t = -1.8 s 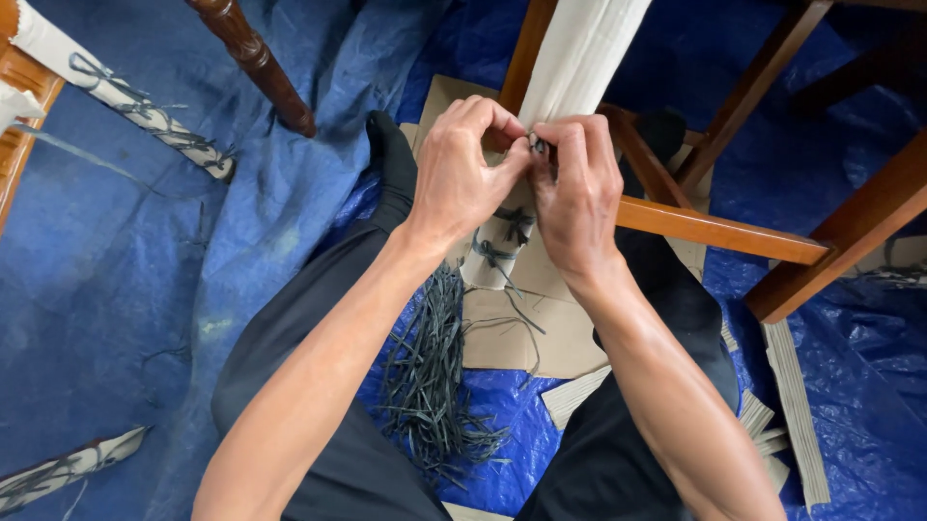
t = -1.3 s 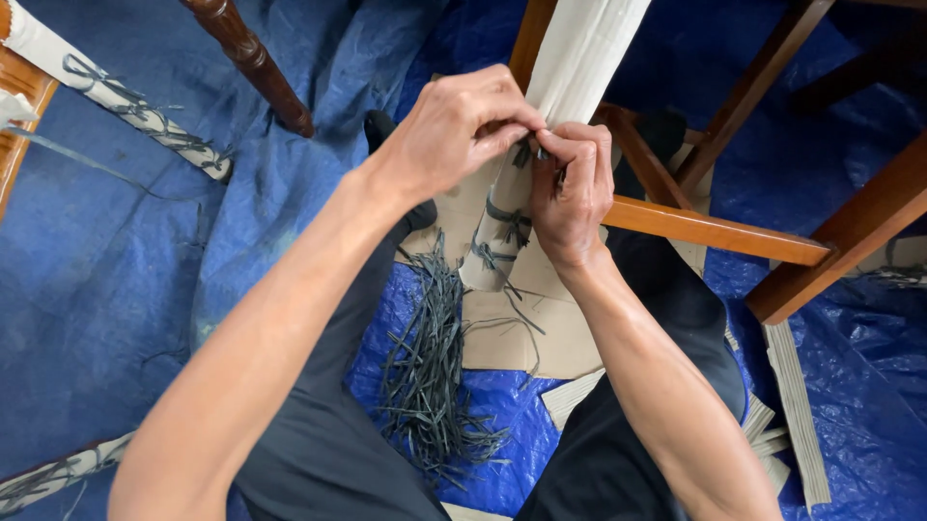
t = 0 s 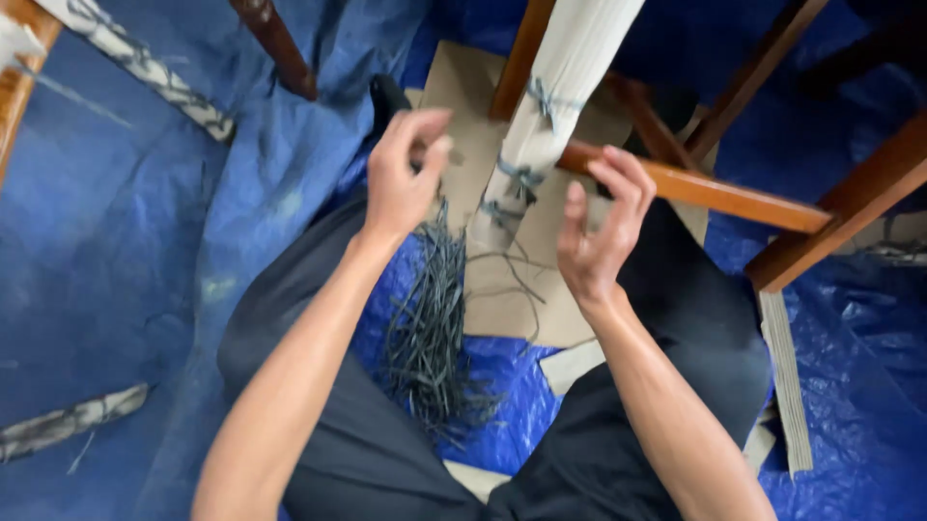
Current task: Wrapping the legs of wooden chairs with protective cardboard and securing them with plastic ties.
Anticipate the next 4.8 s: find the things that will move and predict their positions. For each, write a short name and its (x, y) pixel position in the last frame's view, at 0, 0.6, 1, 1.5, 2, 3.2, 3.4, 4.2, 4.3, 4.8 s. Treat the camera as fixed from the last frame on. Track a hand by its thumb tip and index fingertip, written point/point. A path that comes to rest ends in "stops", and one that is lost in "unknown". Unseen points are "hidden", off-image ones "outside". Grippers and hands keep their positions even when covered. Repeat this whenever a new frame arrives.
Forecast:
gray-blue plastic tie: hidden hidden hidden hidden (471, 300) (687, 51) (651, 47) (652, 35) (664, 34) (601, 10)
left hand: (446, 148)/(444, 126) (408, 298)/(393, 284) (404, 299)/(399, 298) (459, 303)/(440, 305) (426, 288)/(438, 296) (454, 117)/(457, 109) outside outside outside (594, 29)/(573, 28)
right hand: (572, 188)/(592, 173) (614, 296)/(639, 282) (672, 258)/(694, 250) (632, 224)/(631, 218) (511, 320)/(512, 319) (721, 78)/(706, 85) (635, 25)/(623, 31) (666, 50)/(635, 24) (660, 45)/(635, 23) (626, 3)/outside

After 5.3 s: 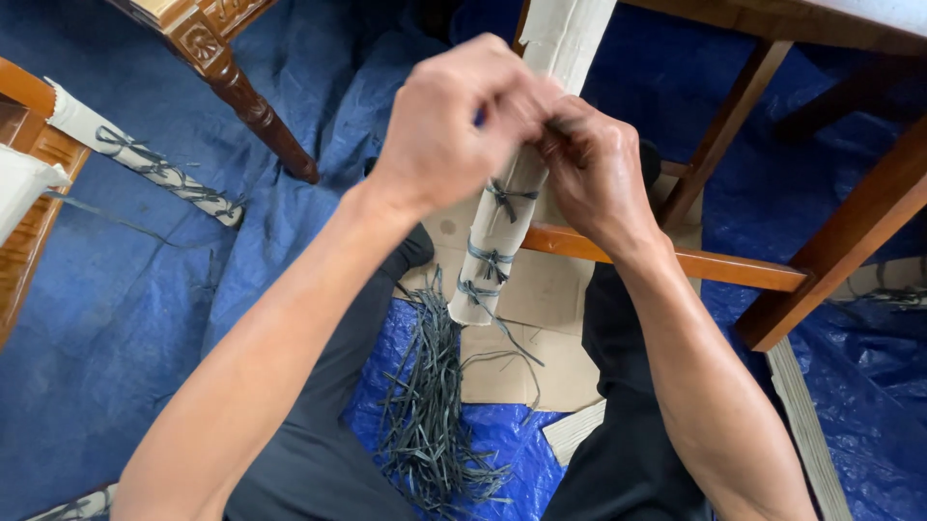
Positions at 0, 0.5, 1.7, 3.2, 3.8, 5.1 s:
gray-blue plastic tie: (550, 127) (538, 142) (515, 121) (518, 128) (519, 134) (519, 120)
left hand: (542, 88)/(532, 93) (523, 126)/(501, 127) (477, 116)/(479, 125) (483, 131)/(495, 123) (514, 131)/(509, 115) (504, 100)/(496, 93)
right hand: (531, 134)/(524, 115) (541, 142)/(536, 125) (543, 105)/(549, 113) (521, 120)/(532, 116) (531, 134)/(532, 122) (532, 127)/(544, 129)

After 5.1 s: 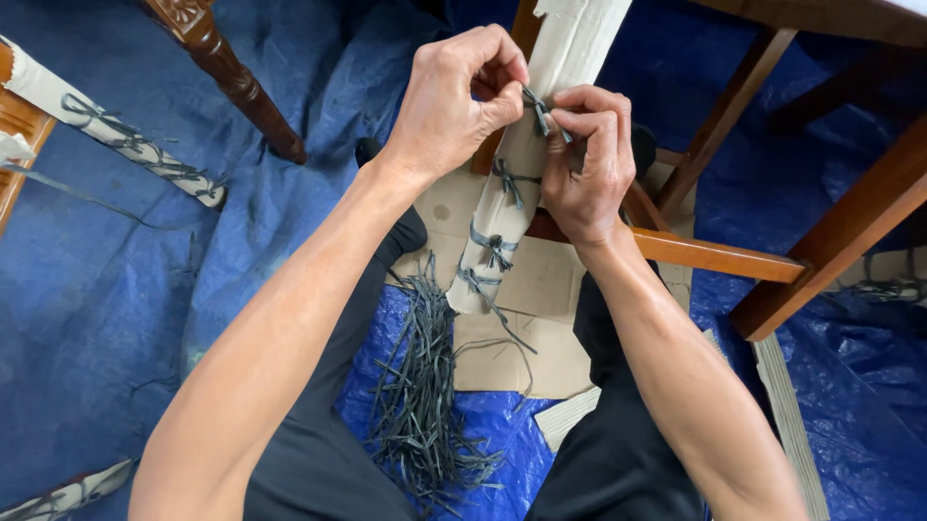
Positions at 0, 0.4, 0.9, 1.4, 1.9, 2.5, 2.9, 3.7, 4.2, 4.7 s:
gray-blue plastic tie: hidden hidden hidden hidden (456, 360) (512, 361) (494, 378) (512, 377) (663, 120) (638, 145)
left hand: (522, 87)/(515, 80) (476, 116)/(477, 96) (394, 313)/(396, 306) (401, 338)/(391, 334) (454, 375)/(458, 379) (427, 361)/(397, 349) (421, 359)/(412, 357) (487, 388)/(490, 390) (422, 252)/(422, 261) (538, 11)/(562, 4)
right hand: (549, 116)/(563, 119) (576, 141)/(595, 128) (672, 299)/(693, 304) (665, 281)/(677, 273) (523, 361)/(508, 359) (503, 362)/(497, 366) (485, 380)/(484, 376) (498, 373)/(483, 372) (656, 144)/(644, 152) (567, 69)/(556, 55)

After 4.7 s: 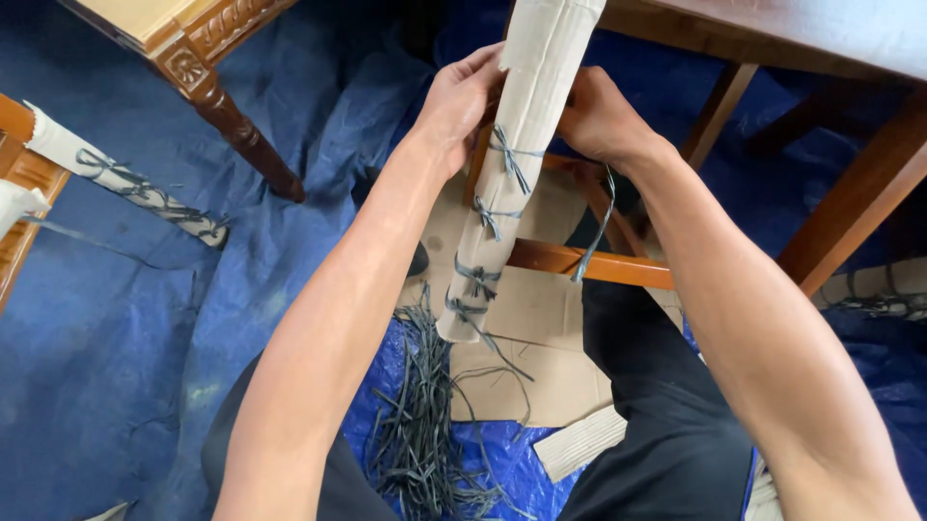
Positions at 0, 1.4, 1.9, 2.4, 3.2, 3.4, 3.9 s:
gray-blue plastic tie: (608, 181) (580, 111) (568, 109) (557, 70) (565, 114) (532, 82) (535, 81)
left hand: (504, 56)/(527, 49) (525, 69)/(521, 57) (558, 103)/(562, 88) (531, 62)/(531, 70) (548, 79)/(549, 108) (500, 58)/(507, 58) (471, 38)/(473, 40)
right hand: (535, 109)/(524, 96) (594, 97)/(578, 75) (559, 81)/(561, 64) (544, 91)/(551, 91) (553, 110)/(565, 97) (564, 106)/(576, 106) (579, 96)/(590, 102)

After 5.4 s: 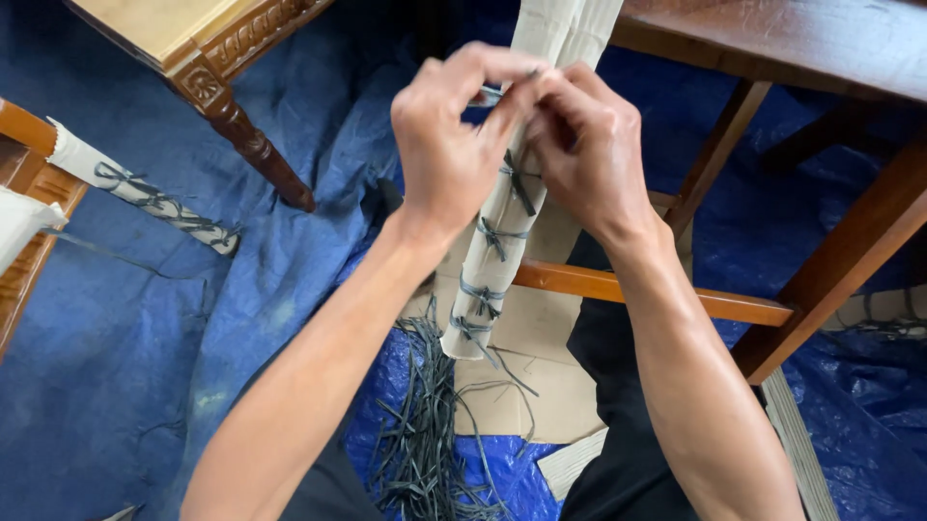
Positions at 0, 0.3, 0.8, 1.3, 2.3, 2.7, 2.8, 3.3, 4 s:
gray-blue plastic tie: (507, 90) (533, 91) (532, 93) (520, 95) (523, 102) (514, 97) (512, 92) (528, 112) hidden
left hand: (547, 78)/(536, 71) (527, 95)/(513, 72) (514, 101)/(520, 74) (518, 103)/(517, 85) (521, 110)/(510, 102) (523, 105)/(508, 105) (527, 108)/(508, 106) (495, 127)/(485, 124) (409, 367)/(411, 363)
right hand: (531, 107)/(525, 88) (529, 100)/(533, 93) (539, 87)/(535, 84) (528, 77)/(545, 76) (538, 105)/(542, 98) (532, 105)/(534, 97) (526, 94)/(536, 89) (566, 80)/(588, 89) (615, 347)/(627, 319)

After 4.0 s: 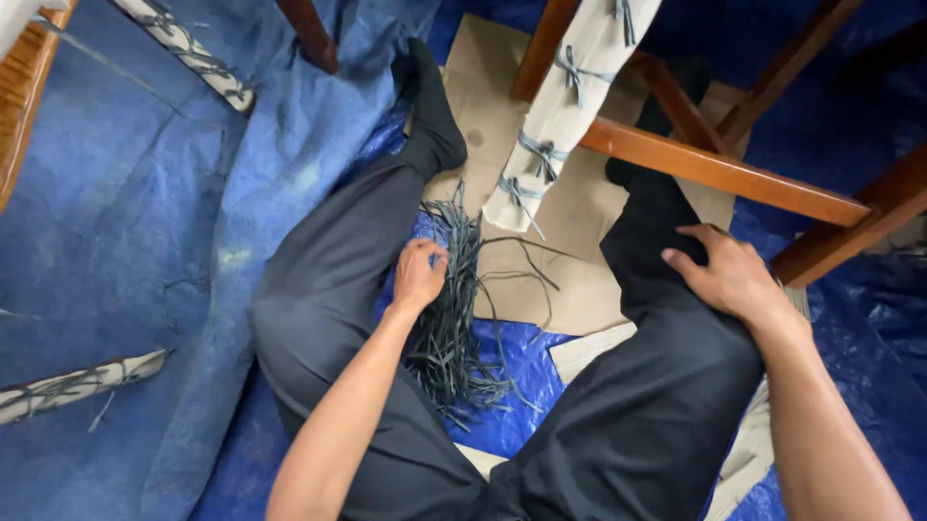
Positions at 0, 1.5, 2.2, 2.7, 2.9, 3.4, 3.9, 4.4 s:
gray-blue plastic tie: hidden (576, 226) outside outside outside outside outside outside
left hand: (441, 259)/(443, 255) (605, 262)/(608, 268) outside outside outside outside outside outside
right hand: (671, 253)/(686, 229) (594, 223)/(569, 237) outside outside outside outside outside outside

